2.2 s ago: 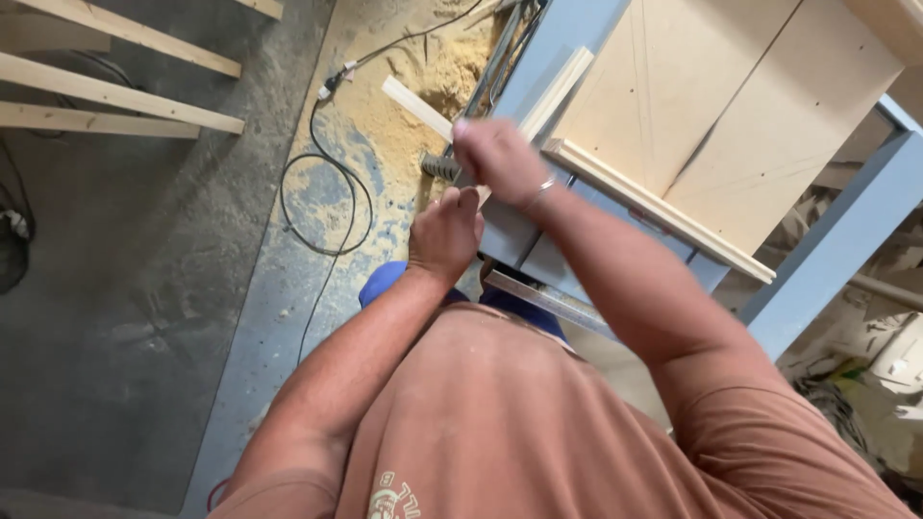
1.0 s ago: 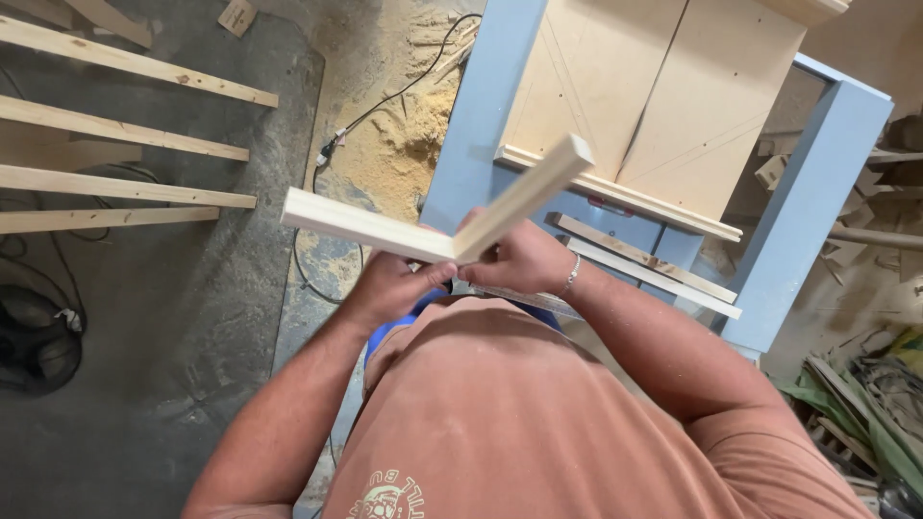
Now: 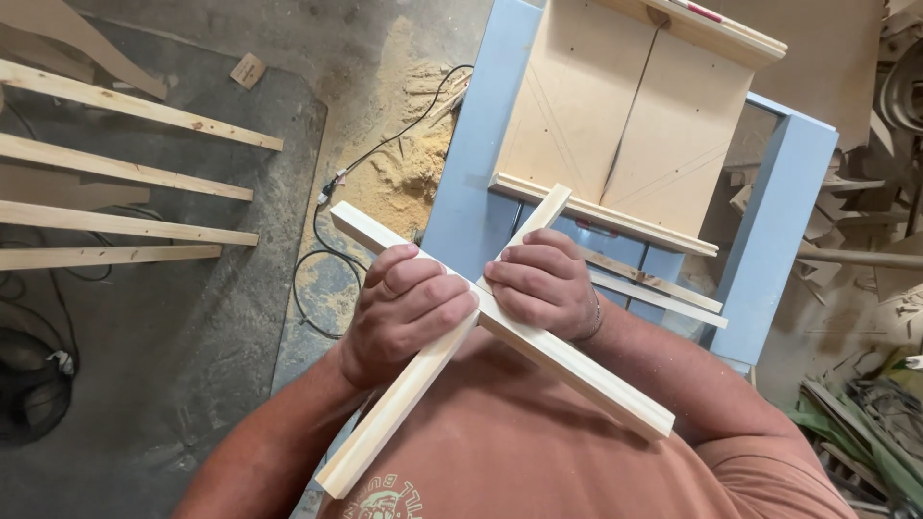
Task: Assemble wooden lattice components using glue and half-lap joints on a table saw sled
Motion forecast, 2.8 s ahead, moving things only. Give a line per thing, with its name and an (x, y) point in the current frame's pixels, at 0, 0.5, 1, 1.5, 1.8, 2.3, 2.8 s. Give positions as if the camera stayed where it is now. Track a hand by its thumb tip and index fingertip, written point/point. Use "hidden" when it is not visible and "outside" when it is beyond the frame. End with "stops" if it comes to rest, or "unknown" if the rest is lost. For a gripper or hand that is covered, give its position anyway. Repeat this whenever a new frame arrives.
wooden half-lap cross: (479, 303) (468, 277) (460, 246) (460, 259) (464, 268) (489, 279) (498, 296)
left hand: (471, 305)/(475, 306) (450, 282)/(458, 291) (459, 256)/(458, 271) (459, 265)/(453, 291) (463, 271)/(464, 288) (482, 297)/(461, 299) (492, 309)/(475, 302)
right hand: (493, 291)/(493, 294) (477, 253)/(478, 267) (479, 276)/(484, 256) (475, 283)/(486, 268) (480, 291)/(490, 272) (496, 307)/(502, 273) (497, 312)/(499, 293)

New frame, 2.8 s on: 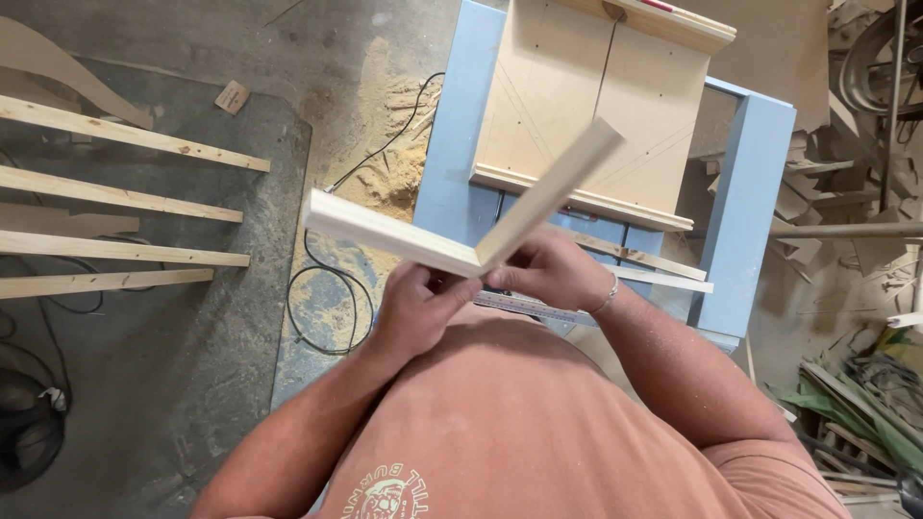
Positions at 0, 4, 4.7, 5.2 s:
notched pine strip with knot: (620, 252) (620, 252) (604, 275) (607, 250)
plain notched pine strip: (635, 275) (648, 274) (600, 290) (598, 268)
plywood table saw sled: (598, 110) (598, 110) (592, 103) (580, 138)
left hand: (473, 276)/(457, 273) (591, 260)/(571, 254) (544, 201)/(523, 189) (529, 256)/(513, 229)

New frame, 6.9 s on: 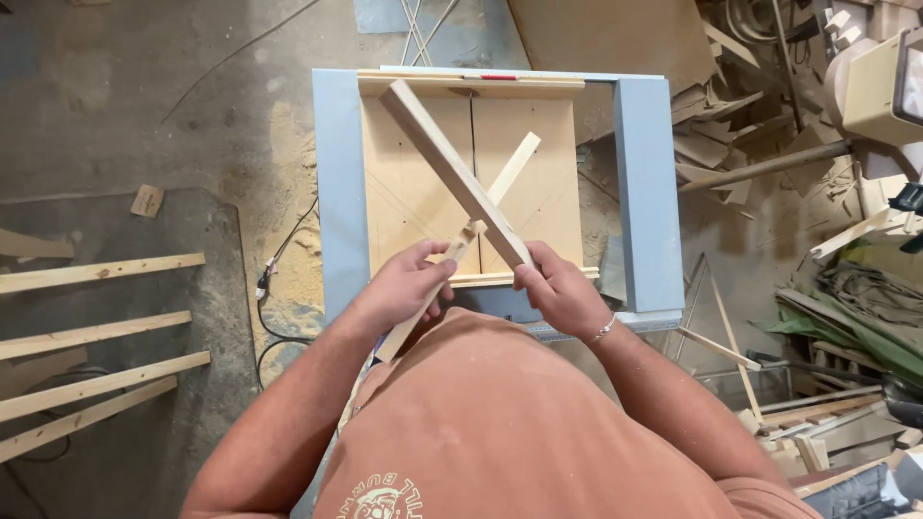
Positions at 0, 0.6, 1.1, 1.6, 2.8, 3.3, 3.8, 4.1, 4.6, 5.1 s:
notched pine strip with knot: (464, 239) (450, 251) (451, 256) (467, 254) (463, 253) (438, 245) (462, 255) (453, 253) (460, 252) (404, 252)
plain notched pine strip: (473, 193) (445, 215) (446, 220) (481, 223) (472, 223) (511, 259) (545, 288) (542, 290) (546, 297) (494, 311)
left hand: (454, 261)/(449, 248) (447, 275)/(444, 255) (450, 280)/(446, 258) (446, 286)/(450, 300) (460, 282)/(460, 281) (434, 270)/(442, 254) (446, 298)/(451, 253) (468, 294)/(448, 252) (480, 296)/(448, 264) (390, 260)/(397, 272)
right hand: (519, 269)/(509, 264) (503, 280)/(501, 262) (503, 288)/(502, 271) (534, 293)/(527, 301) (524, 293)/(520, 286) (556, 312)/(555, 294) (569, 314)/(566, 298) (565, 315)/(563, 298) (559, 321)/(558, 305) (544, 336)/(543, 320)

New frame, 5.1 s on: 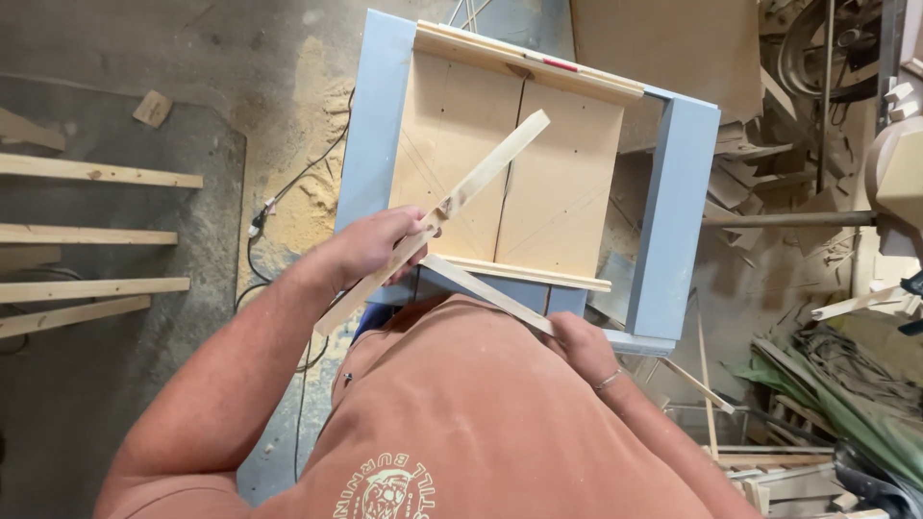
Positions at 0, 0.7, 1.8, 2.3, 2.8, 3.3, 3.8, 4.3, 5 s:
notched pine strip with knot: (437, 219) (499, 250) (504, 201) (510, 194) (512, 186) (508, 182) (506, 179) stops
plain notched pine strip: (498, 298) (478, 289) stops
plywood table saw sled: (512, 161) (520, 151) (525, 100) (524, 95) (525, 89) stops
left hand: (419, 225)/(423, 239) (475, 259)/(478, 241) (450, 201)/(452, 182) (453, 188)/(457, 176) (453, 181)/(457, 168) (454, 178)/(452, 163) (452, 176)/(450, 161) stops
right hand: (545, 333)/(548, 318) (524, 286)/(547, 242) (556, 230)/(559, 208) (562, 222)/(567, 200) (564, 212)/(568, 190) (566, 207)/(563, 186) (565, 206)/(561, 184) stops

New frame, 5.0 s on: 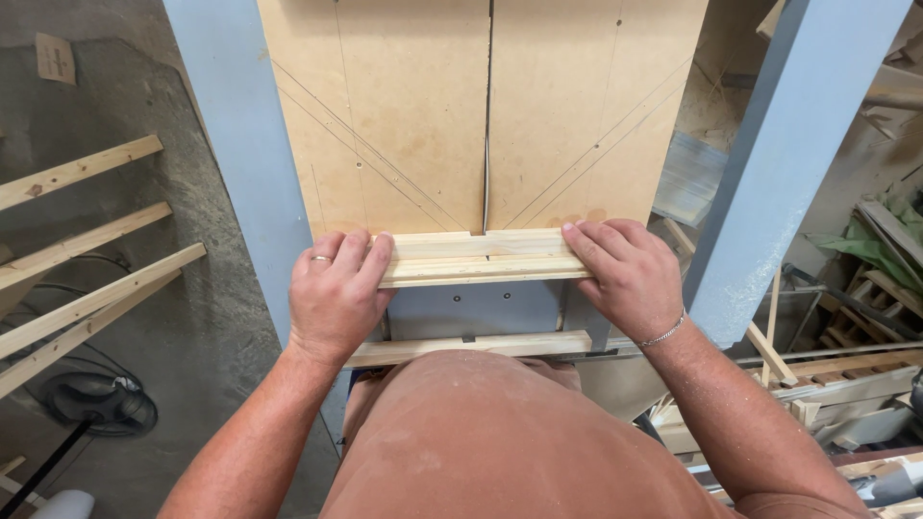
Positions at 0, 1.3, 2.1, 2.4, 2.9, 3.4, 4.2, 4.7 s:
notched pine strip with knot: (477, 244) (486, 226) (474, 336) (403, 397) (315, 452) outside outside outside
plain notched pine strip: (469, 346) (469, 346) (469, 346) (469, 346) (472, 353) (506, 402) (530, 431) (520, 437)
plywood table saw sled: (487, 98) (492, 44) (488, 181) stops
left hand: (394, 258)/(384, 242) (402, 256)/(381, 235) (417, 358)/(390, 329) (371, 441)/(352, 394) (325, 489)/(329, 450) outside outside outside
right hand: (573, 260)/(567, 230) (575, 247)/(572, 212) (549, 348)/(554, 324) (633, 364)/(605, 353) (511, 413)/(513, 388) (546, 457)/(546, 458) (552, 492)/(557, 493) (540, 502)/(546, 504)

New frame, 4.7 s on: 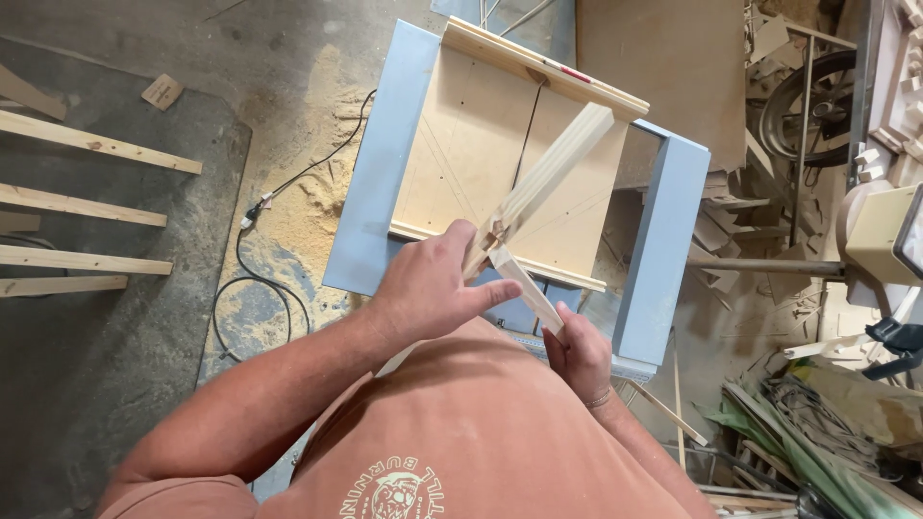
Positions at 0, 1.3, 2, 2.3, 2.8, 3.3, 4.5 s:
notched pine strip with knot: (493, 234) (429, 204) (513, 231) (525, 224) (510, 237) (518, 207) (522, 193)
plain notched pine strip: (531, 294) (538, 295) (492, 298) stops
plywood table saw sled: (522, 159) (522, 159) (522, 159) (522, 159) (528, 149) (530, 130) (529, 125)
left hand: (519, 284)/(470, 255) (432, 256)/(426, 219) (496, 246)/(515, 232) (492, 229)/(498, 214) (463, 247)/(455, 210) (471, 200)/(469, 180) (477, 185)/(472, 168)
right hand: (546, 330)/(558, 304) (542, 326)/(556, 311) (553, 267)/(578, 224) (563, 249)/(575, 237) (549, 274)/(564, 246) (565, 240)/(569, 220) (566, 222)/(574, 204)

